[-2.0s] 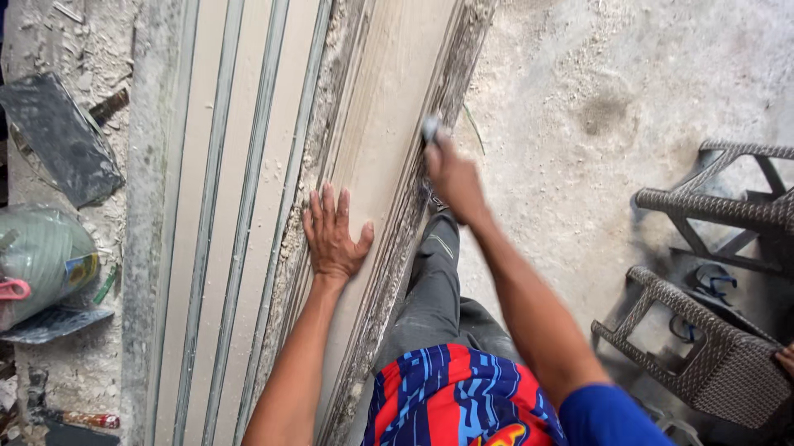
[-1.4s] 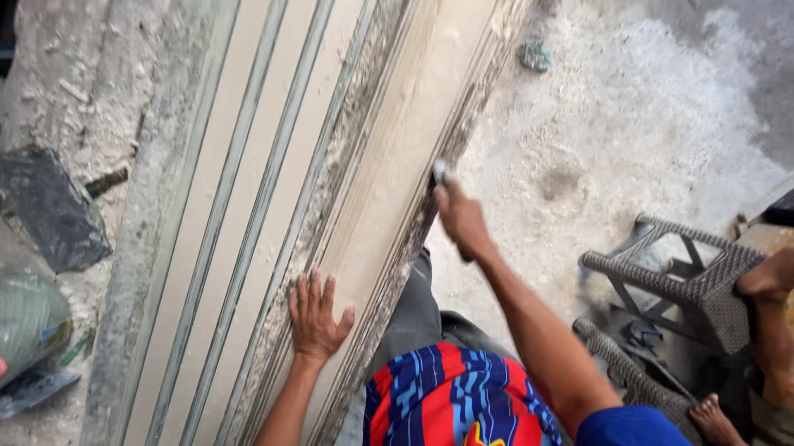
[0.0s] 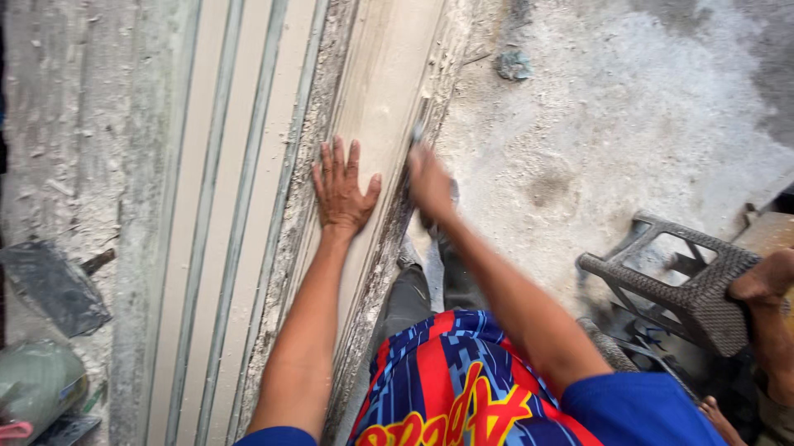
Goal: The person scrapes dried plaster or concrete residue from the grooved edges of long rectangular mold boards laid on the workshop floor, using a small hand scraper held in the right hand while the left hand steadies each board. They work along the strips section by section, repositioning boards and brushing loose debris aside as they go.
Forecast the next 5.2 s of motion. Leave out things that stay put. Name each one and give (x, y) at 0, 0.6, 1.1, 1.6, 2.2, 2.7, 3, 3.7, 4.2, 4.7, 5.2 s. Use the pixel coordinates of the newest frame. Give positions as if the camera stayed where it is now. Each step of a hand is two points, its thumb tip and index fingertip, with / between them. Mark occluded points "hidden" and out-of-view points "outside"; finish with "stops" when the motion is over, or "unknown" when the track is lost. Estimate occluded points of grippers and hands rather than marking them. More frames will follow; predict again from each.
hand scraper with yellow and black handle: (421, 159) (413, 209) (452, 155) (451, 101) (447, 100) (436, 113) (445, 77) outside (434, 114) (464, 42) (478, 9)
left hand: (381, 173)/(353, 135) (384, 164)/(362, 127) (386, 159)/(364, 121) (386, 159)/(364, 123) (384, 161)/(362, 125) (383, 161)/(363, 126) (382, 161)/(362, 126) (381, 163)/(359, 128) (382, 174)/(359, 137) (380, 177)/(358, 140) (376, 182)/(354, 147)
right hand: (408, 157)/(416, 141) (415, 168)/(408, 185) (449, 124)/(441, 127) (447, 59)/(434, 70) (440, 72)/(433, 78) (445, 51)/(430, 58) (440, 40)/(427, 47) outside (432, 80)/(428, 86) outside/(447, 25) outside

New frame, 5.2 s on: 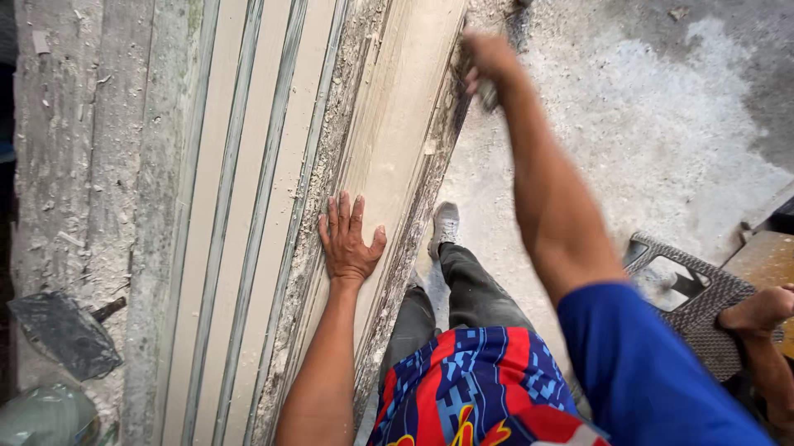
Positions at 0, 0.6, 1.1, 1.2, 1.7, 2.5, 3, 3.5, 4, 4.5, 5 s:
hand scraper with yellow and black handle: (478, 72) (434, 124) (434, 116) (462, 63) (464, 48) (462, 77) (467, 43) (433, 162) (497, 115) (466, 148) (403, 6)
left hand: (381, 228)/(359, 195) (378, 232)/(355, 200) (373, 237)/(351, 204) (372, 237)/(350, 205) (371, 235)/(350, 204) (373, 232)/(351, 200) (373, 228)/(350, 195) (377, 225)/(354, 192) (382, 211)/(359, 179) (388, 197)/(364, 163) (371, 161)/(335, 152)
right hand: (458, 33)/(457, 62) (430, 119)/(435, 112) (426, 99)/(435, 92) (451, 34)/(446, 46) (453, 16)/(446, 36) (458, 20)/(448, 45) outside/(452, 24) (436, 109)/(431, 125) (502, 88)/(496, 84) (454, 123)/(453, 118) (401, 10)/(396, 5)

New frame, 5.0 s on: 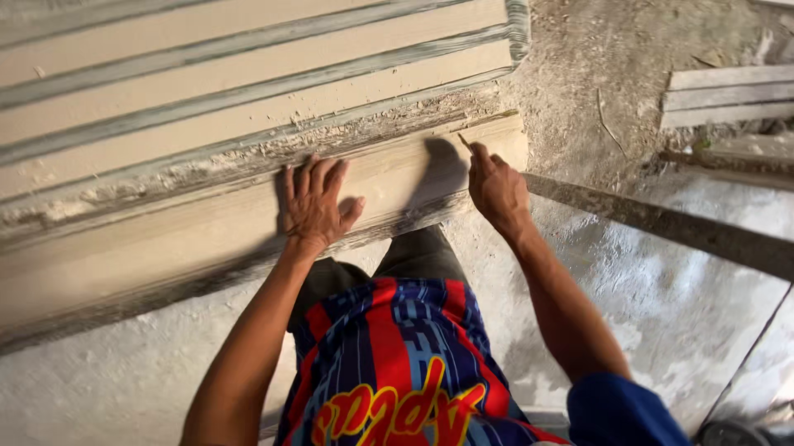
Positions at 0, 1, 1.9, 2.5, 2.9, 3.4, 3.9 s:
hand scraper with yellow and black handle: (476, 157) (470, 118) (481, 90) (470, 97) (467, 91) (491, 79) (459, 79)
left hand: (356, 201)/(340, 162) (349, 168)/(326, 132) (319, 131)/(276, 108) (316, 130)/(279, 114) (313, 137)/(278, 120) stops
right hand: (475, 160)/(473, 149) (465, 117)/(468, 111) (485, 97)/(466, 82) (475, 103)/(467, 100) (476, 94)/(468, 93) (502, 82)/(512, 77) (461, 83)/(473, 85)

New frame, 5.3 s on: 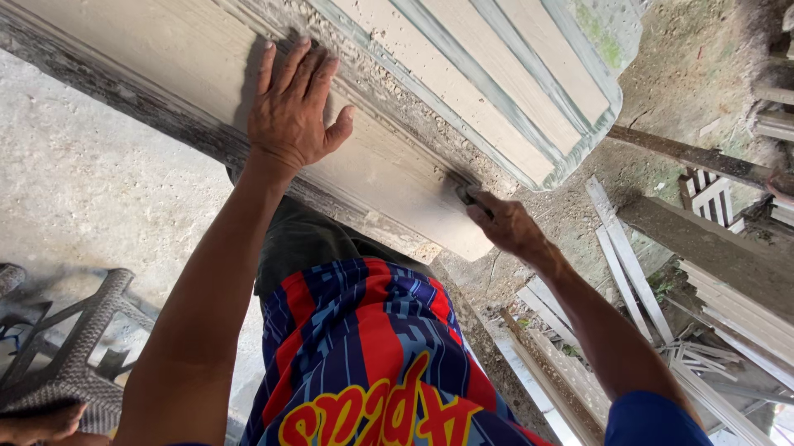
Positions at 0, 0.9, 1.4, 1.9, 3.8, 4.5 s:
hand scraper with yellow and black handle: (471, 199) (412, 160) (379, 133) (377, 135) (484, 159) (477, 169)
left hand: (346, 104)/(327, 60) (342, 100)/(327, 53) (332, 94)/(320, 47) (328, 87)/(318, 42) outside outside
right hand: (474, 211)/(468, 201) (423, 177)/(415, 175) (385, 153)/(381, 142) (369, 130)/(361, 108) (490, 174)/(494, 175) (482, 175)/(488, 182)

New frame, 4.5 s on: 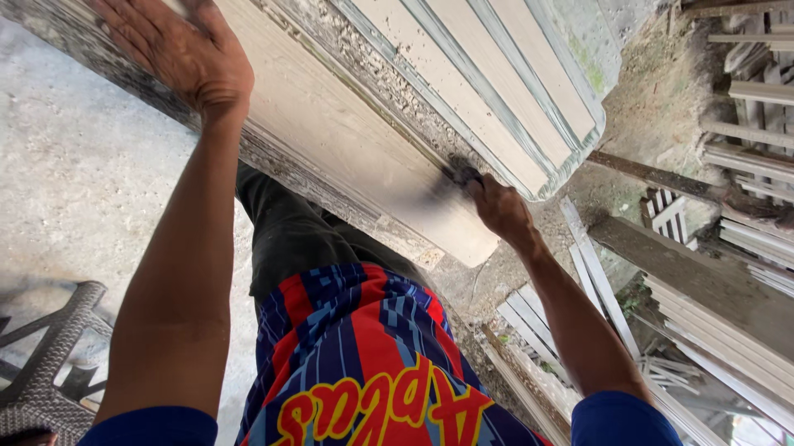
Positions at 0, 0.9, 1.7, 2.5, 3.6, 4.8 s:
hand scraper with yellow and black handle: (470, 181) (449, 148) (471, 172) (426, 136) (417, 125) (329, 37)
left hand: (193, 4)/outside (213, 2)/outside (225, 8)/outside outside outside unknown
right hand: (476, 186)/(479, 194) (448, 153)/(451, 169) (472, 176)/(480, 184) (410, 132)/(409, 102) (387, 118)/(398, 105) outside

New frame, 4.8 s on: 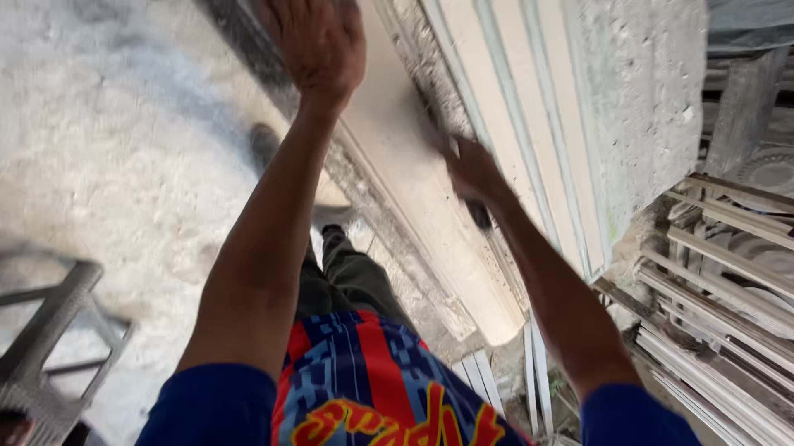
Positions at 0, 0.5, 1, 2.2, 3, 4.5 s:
hand scraper with yellow and black handle: (460, 173) (459, 173) outside (463, 151) (485, 187) outside
right hand: (432, 137)/(440, 130) (432, 141)/(437, 134) outside (455, 152)/(451, 131) (487, 194)/(490, 201) outside

